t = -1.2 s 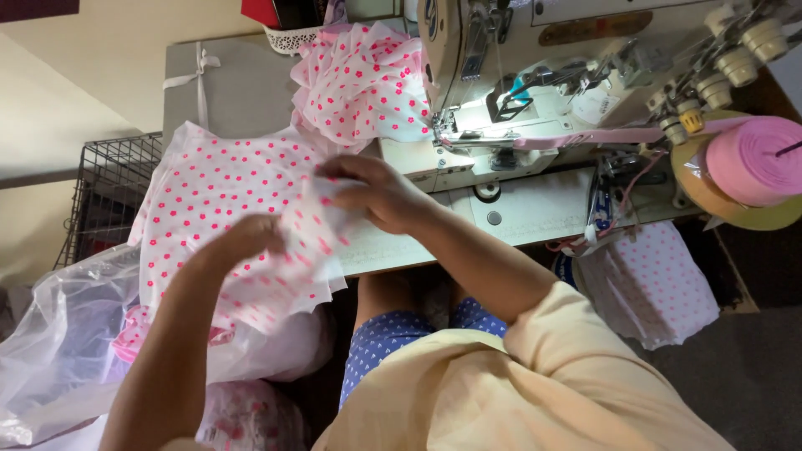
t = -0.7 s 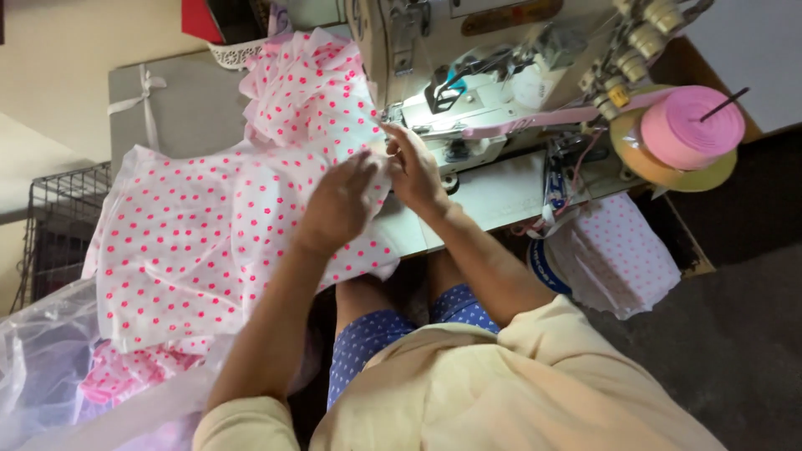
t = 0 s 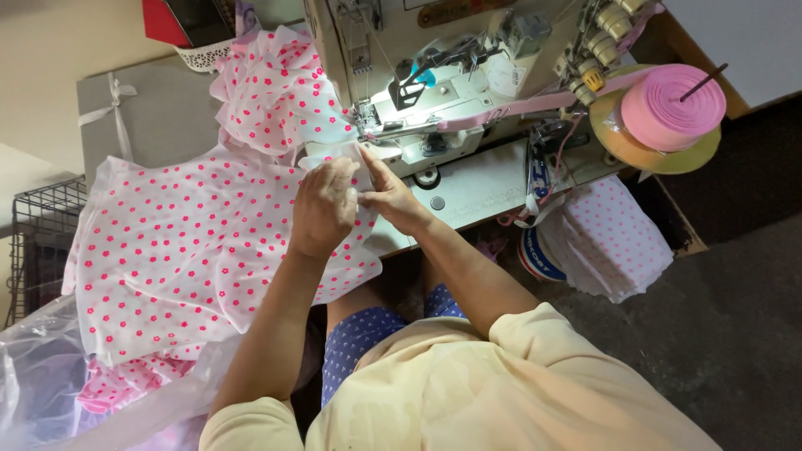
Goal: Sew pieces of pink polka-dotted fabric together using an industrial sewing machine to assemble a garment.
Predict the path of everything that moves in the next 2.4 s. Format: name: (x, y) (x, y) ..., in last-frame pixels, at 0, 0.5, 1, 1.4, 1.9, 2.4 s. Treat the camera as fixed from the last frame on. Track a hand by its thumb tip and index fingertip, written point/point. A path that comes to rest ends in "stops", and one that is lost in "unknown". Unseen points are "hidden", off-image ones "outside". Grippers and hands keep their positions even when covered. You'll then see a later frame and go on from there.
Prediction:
white fabric piece with pink polka dots: (283, 236) (294, 230) (330, 229) (361, 221) (289, 169) (296, 131)
left hand: (347, 186)/(356, 164) (370, 181)/(373, 152) (361, 170)/(371, 156) (363, 189)/(369, 181) (321, 152)/(328, 141) (357, 150)/(338, 123)
right hand: (355, 195)/(357, 146) (366, 201)/(360, 197) (362, 203)/(359, 201) (385, 195)/(382, 204) (365, 182)/(365, 181) (372, 179)/(368, 184)

